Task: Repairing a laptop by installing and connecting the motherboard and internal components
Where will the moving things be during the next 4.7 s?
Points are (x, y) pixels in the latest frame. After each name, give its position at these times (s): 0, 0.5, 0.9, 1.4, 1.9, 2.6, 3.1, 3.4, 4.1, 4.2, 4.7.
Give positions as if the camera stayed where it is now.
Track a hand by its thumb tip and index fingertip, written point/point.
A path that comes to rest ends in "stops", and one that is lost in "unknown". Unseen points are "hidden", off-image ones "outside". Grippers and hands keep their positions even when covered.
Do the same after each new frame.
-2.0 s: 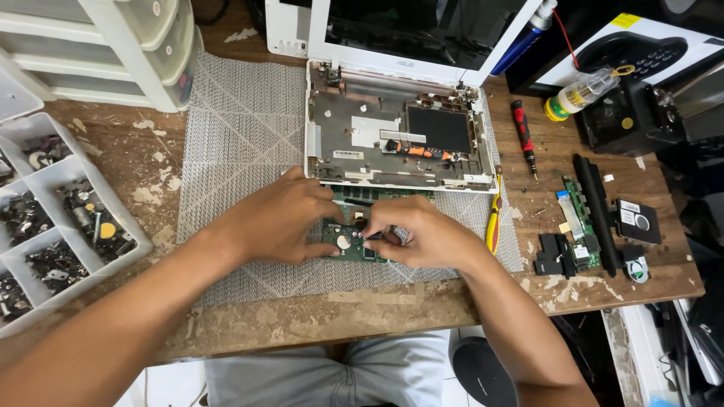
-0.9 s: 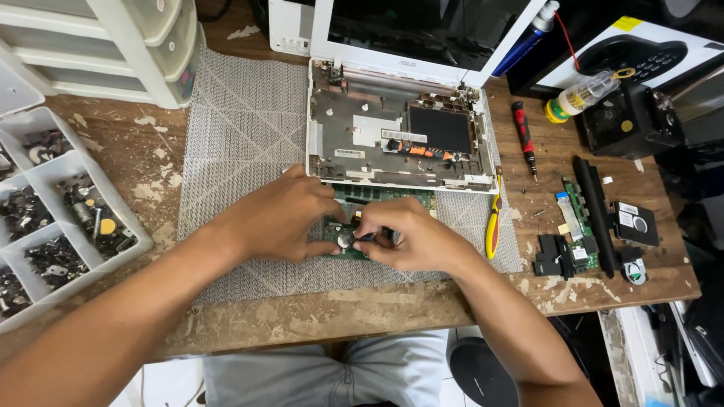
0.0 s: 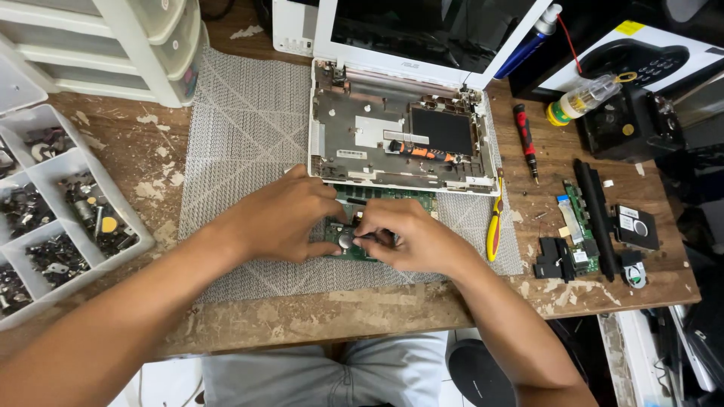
small black strip: (368, 236) (382, 224) (379, 232) (381, 237) (377, 226) (382, 224) (369, 223) (381, 229) (373, 226) (369, 227) (392, 202)
right hand: (363, 242)/(359, 240) (378, 232)/(375, 227) (378, 240)/(373, 236) (379, 246)/(372, 242) (371, 235)/(368, 229) (376, 236)/(373, 232) (361, 230)/(362, 227) (371, 232)/(365, 233) (364, 232)/(362, 231) (359, 231)/(356, 229) (381, 206)/(379, 202)

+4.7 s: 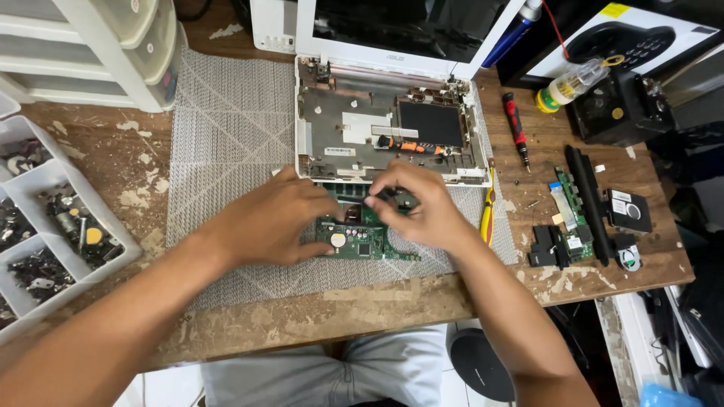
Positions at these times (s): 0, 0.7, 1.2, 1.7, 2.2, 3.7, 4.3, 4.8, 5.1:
small black strip: (382, 198) (378, 205) (358, 218) (364, 222) (346, 221) (346, 220) (342, 233) (342, 208) (336, 218)
left hand: (333, 255)/(338, 222) (336, 259)/(344, 229) (334, 266)/(335, 222) (336, 265)/(336, 223) (336, 265)/(332, 220) (336, 267)/(339, 194) (329, 266)/(335, 209) (320, 267)/(328, 205) (318, 265)/(323, 206)
right hand: (372, 203)/(369, 199) (374, 213)/(362, 201) (348, 225)/(339, 214) (359, 229)/(346, 222) (333, 225)/(329, 218) (337, 226)/(331, 219) (328, 241)/(324, 233) (333, 215)/(333, 190) (327, 229)/(318, 206)

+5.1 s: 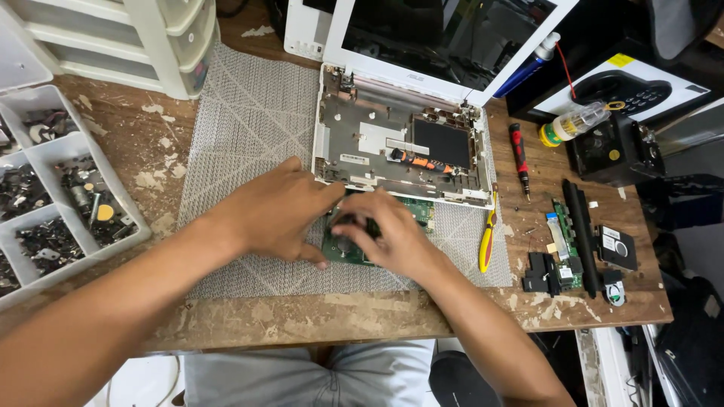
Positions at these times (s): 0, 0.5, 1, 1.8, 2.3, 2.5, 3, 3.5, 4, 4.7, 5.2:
small black strip: (348, 223) (346, 235) (398, 190) (405, 203) (388, 184) (396, 185) (375, 215) (367, 214) (373, 207) (378, 203) (386, 209)
left hand: (323, 268)/(334, 210) (323, 268)/(332, 211) (329, 267)/(325, 221) (320, 225)/(350, 220) (318, 219)/(338, 213) (321, 219)/(336, 213) (319, 222)/(332, 220) (317, 216)/(330, 216) (317, 219)/(328, 222) (323, 214)/(333, 215) (324, 211)/(331, 214)
right hand: (336, 233)/(333, 209) (338, 231)/(338, 208) (388, 193)/(398, 174) (393, 209)/(394, 205) (377, 191)/(378, 181) (386, 193)/(385, 185) (373, 224)/(365, 216) (367, 219)/(359, 217) (371, 216)/(372, 219) (373, 210)/(367, 210) (381, 216)/(379, 216)

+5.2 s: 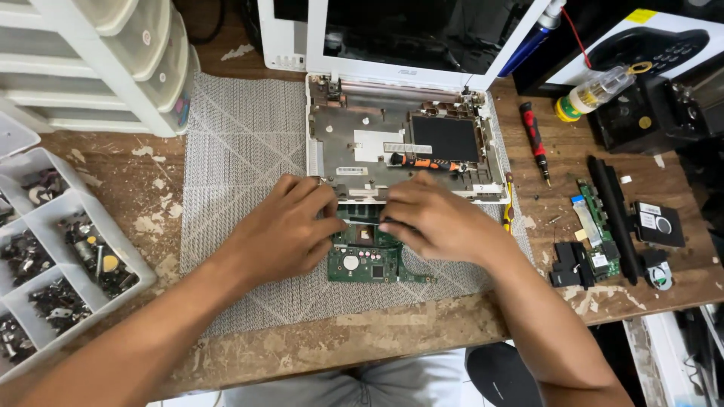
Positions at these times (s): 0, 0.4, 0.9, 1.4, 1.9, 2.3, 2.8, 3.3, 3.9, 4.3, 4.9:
small black strip: (389, 222) (384, 234) (364, 244) (362, 243) (358, 225) (340, 239) hidden hidden hidden hidden (344, 232)
left hand: (326, 231)/(333, 233) (321, 230)/(341, 239) (326, 231)/(337, 242) (326, 232)/(332, 235) (319, 223)/(318, 223) (319, 219)/(315, 227) (314, 212)/(315, 227) (315, 214)/(317, 225) (315, 212)/(318, 223) stops
right hand: (384, 229)/(383, 229) (379, 241)/(376, 240) (361, 253)/(361, 253) (355, 249)/(358, 250) (355, 231)/(351, 230) (337, 246)/(333, 242) (334, 248)/(334, 245) (332, 257)/(329, 254) (331, 256)/(330, 253) (331, 256)/(331, 256) (342, 241)/(338, 241)

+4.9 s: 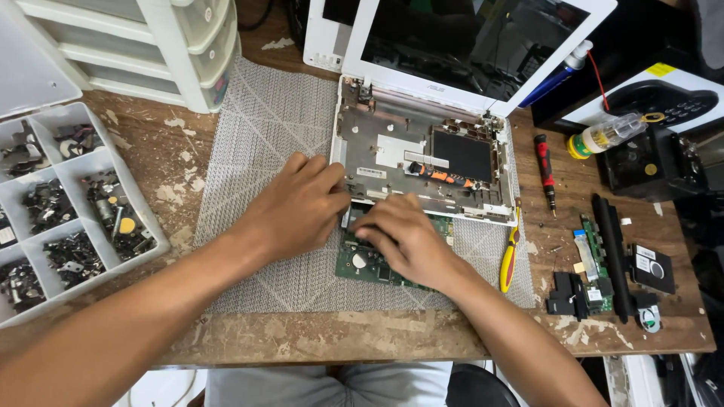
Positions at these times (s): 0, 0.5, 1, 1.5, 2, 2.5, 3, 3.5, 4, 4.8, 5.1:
small black strip: (360, 230) (370, 211) (367, 214) (365, 225) (374, 226) (372, 222) (366, 232) (367, 239) (363, 233) (395, 229) (381, 234)
flat brown metal bracket: hidden hidden hidden hidden hidden (320, 209) (316, 211) (340, 194) (345, 193) (348, 213) (348, 218)
left hand: (328, 205)/(334, 214) (329, 208)/(332, 218) (330, 207)/(332, 216) (329, 210)/(329, 218) (323, 200)/(322, 208) (314, 190)/(318, 183) (323, 241)/(329, 170) (336, 223)/(355, 170) (339, 223)/(363, 162) (349, 242)/(360, 183) (347, 242)/(365, 198)
right hand: (357, 238)/(352, 238) (370, 217)/(363, 214) (367, 219)/(365, 215) (367, 228)/(364, 223) (368, 229)/(364, 227) (372, 228)/(367, 227) (370, 230)/(365, 228) (368, 241)/(363, 240) (360, 241)/(357, 238) (395, 230)/(392, 234) (390, 233)/(386, 236)

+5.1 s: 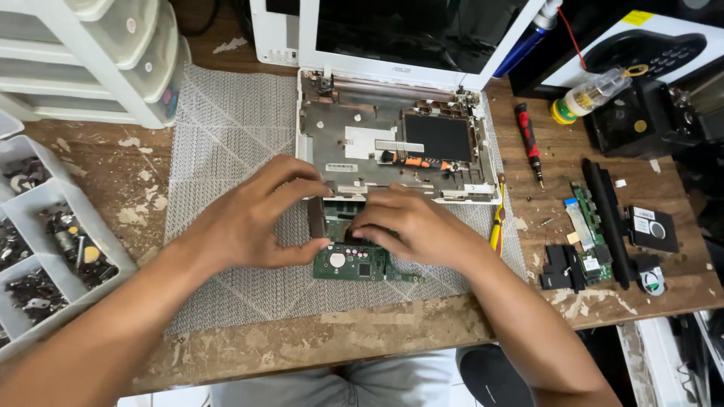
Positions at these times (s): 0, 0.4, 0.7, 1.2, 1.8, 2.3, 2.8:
small black strip: (358, 230) (402, 221) (404, 242) (420, 238) (409, 240) stops
left hand: (319, 243)/(331, 195) (321, 247)/(334, 208) (323, 246)/(336, 215) (323, 249)/(346, 230) (330, 250)/(354, 231) (321, 248)/(343, 227) (320, 246)/(342, 228)
right hand: (363, 228)/(359, 232) (391, 227)/(388, 229) (405, 239)/(399, 243) (414, 225)/(409, 226) (553, 45)/(543, 55) outside outside

